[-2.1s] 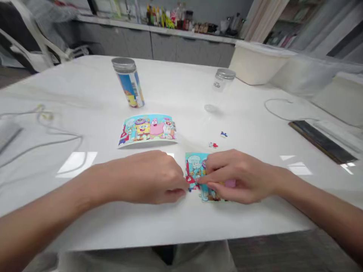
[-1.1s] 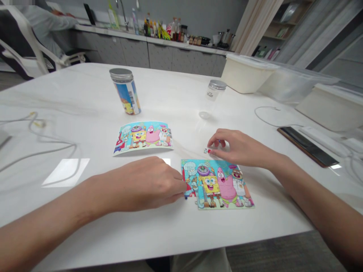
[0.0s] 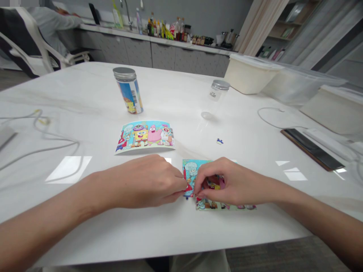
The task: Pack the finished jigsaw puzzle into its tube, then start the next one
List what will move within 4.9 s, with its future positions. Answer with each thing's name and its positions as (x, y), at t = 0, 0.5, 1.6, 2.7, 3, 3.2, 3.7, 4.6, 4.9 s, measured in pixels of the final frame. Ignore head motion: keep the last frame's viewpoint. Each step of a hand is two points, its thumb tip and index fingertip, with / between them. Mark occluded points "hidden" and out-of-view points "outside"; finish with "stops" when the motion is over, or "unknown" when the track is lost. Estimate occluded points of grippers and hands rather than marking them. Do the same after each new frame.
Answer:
dark blue corner puzzle piece: (220, 141) (220, 141) (220, 141) (198, 171) (198, 170) (198, 168) (197, 166) (197, 173) (197, 178)
left hand: (178, 189)/(171, 197) (181, 204)/(173, 212) unknown
right hand: (200, 198)/(195, 200) (198, 193)/(193, 199) (219, 142)/(219, 139) (200, 175)/(194, 167) (200, 177)/(193, 167) (201, 177)/(192, 165) (199, 173)/(194, 161) (197, 173)/(196, 164) (197, 179)/(194, 167)

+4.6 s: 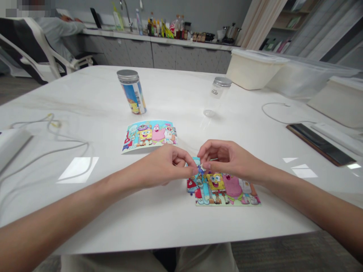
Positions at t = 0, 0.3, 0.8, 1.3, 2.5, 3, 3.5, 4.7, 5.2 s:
dark blue corner puzzle piece: (201, 169) (200, 175) (200, 173) (200, 172) (192, 202) (194, 198) (192, 199) hidden hidden
left hand: (200, 173)/(193, 177) (202, 176)/(193, 180) (198, 177)/(193, 182) (200, 175)/(192, 178) (187, 198)/(180, 201) (188, 196)/(179, 201) (178, 205)/(178, 220) (220, 202)/(239, 183) (233, 203)/(244, 178)
right hand: (201, 169)/(199, 161) (201, 175)/(198, 164) (198, 173)/(201, 168) (199, 175)/(198, 171) (211, 189)/(207, 196) (211, 189)/(206, 195) (211, 189)/(206, 195) (223, 118)/(219, 123) (223, 120)/(217, 125)

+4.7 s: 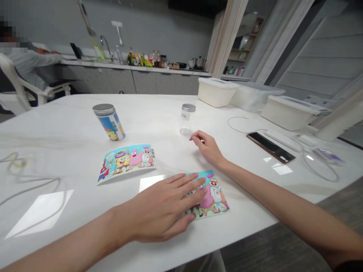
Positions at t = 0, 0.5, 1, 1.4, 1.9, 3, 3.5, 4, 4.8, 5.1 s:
SpongeBob reference picture sheet: (128, 161) (128, 161) (128, 161) (128, 161) (128, 161) (141, 157) (145, 155) (154, 151) (162, 151) (165, 153)
left hand: (194, 218)/(209, 195) (208, 215)/(216, 189) (198, 225)/(208, 194) (192, 226)/(204, 194) (183, 211)/(197, 186) (157, 171)/(155, 142) (158, 170)/(160, 140) (152, 152)/(145, 131) (146, 153)/(139, 140) (149, 156)/(145, 143)
right hand: (193, 138)/(191, 142) (193, 139)/(190, 143) (188, 147)/(184, 150) (180, 143)/(175, 146) (173, 142)/(168, 143) (171, 143)/(165, 140) (165, 146)/(168, 146) (168, 148)/(167, 143) (178, 147)/(179, 146) (182, 153)/(181, 151)

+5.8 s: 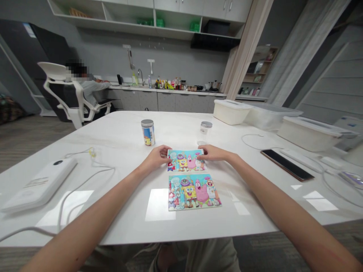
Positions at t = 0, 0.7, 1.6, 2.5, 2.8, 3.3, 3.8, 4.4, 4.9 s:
left hand: (174, 162)/(172, 152) (173, 162)/(174, 154) (192, 182)/(198, 170) (204, 166)/(211, 157) (204, 154)/(208, 160) (201, 154)/(204, 159) (201, 155)/(203, 159) (183, 154)/(188, 155) (181, 169)/(188, 164)
right hand: (197, 159)/(201, 158) (200, 161)/(205, 158) (197, 131)/(200, 137) (204, 102)/(209, 111) (201, 104)/(208, 111) (196, 106)/(202, 113) (194, 108)/(200, 114) (189, 124)/(196, 131) (202, 163)/(193, 162)

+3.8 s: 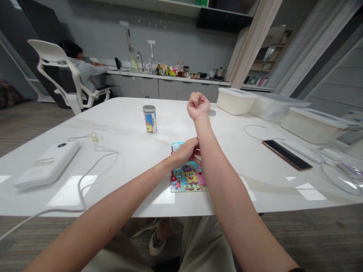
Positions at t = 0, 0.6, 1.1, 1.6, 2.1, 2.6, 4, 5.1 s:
SpongeBob reference picture sheet: (188, 152) (188, 152) (188, 152) (188, 152) (188, 152) (188, 152) (188, 152) (180, 146)
left hand: (202, 143)/(205, 147) (185, 141)/(190, 142) (182, 156)/(189, 151) (184, 161)/(191, 152) (196, 187)/(208, 170) (200, 191)/(209, 172) (183, 158)/(185, 151) (175, 149)/(171, 141)
right hand: (198, 94)/(203, 101) (192, 111)/(198, 118) (203, 151)/(195, 149) (202, 156)/(192, 155) (201, 156)/(192, 152) (201, 154)/(194, 152) (202, 155)/(194, 153) (186, 192)/(174, 172)

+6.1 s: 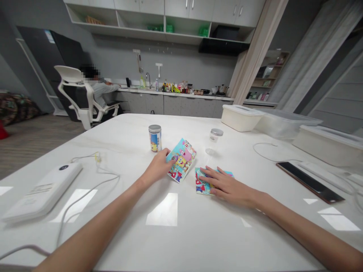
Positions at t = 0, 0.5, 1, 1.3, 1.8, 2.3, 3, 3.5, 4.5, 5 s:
SpongeBob reference picture sheet: (180, 160) (197, 162) (197, 169) (205, 164) (203, 167) (199, 167) (189, 160) (186, 158) stops
clear plastic tube: (213, 142) (213, 142) (213, 142) (213, 142) (213, 142) (213, 142) (214, 141) (204, 171) (200, 175) (199, 170)
silver screw lid: (217, 132) (217, 132) (217, 132) (217, 132) (217, 132) (217, 132) (217, 130) (222, 158) (222, 156) (225, 159)
left hand: (174, 160)/(172, 159) (189, 169)/(189, 156) (190, 160)/(189, 154) (191, 173)/(203, 158) (198, 177)/(201, 173) (193, 185)/(198, 177) (191, 182)/(191, 177) (203, 186)/(201, 161) (206, 187)/(197, 178) (208, 187)/(196, 174)
right hand: (210, 191)/(198, 177) (210, 163)/(210, 152) (210, 168)/(213, 157) (214, 164)/(219, 155) (210, 174)/(205, 178) (209, 170)/(205, 171) (210, 134)/(215, 127) (212, 164)/(211, 149) (222, 147)/(221, 156) (226, 154)/(224, 154)

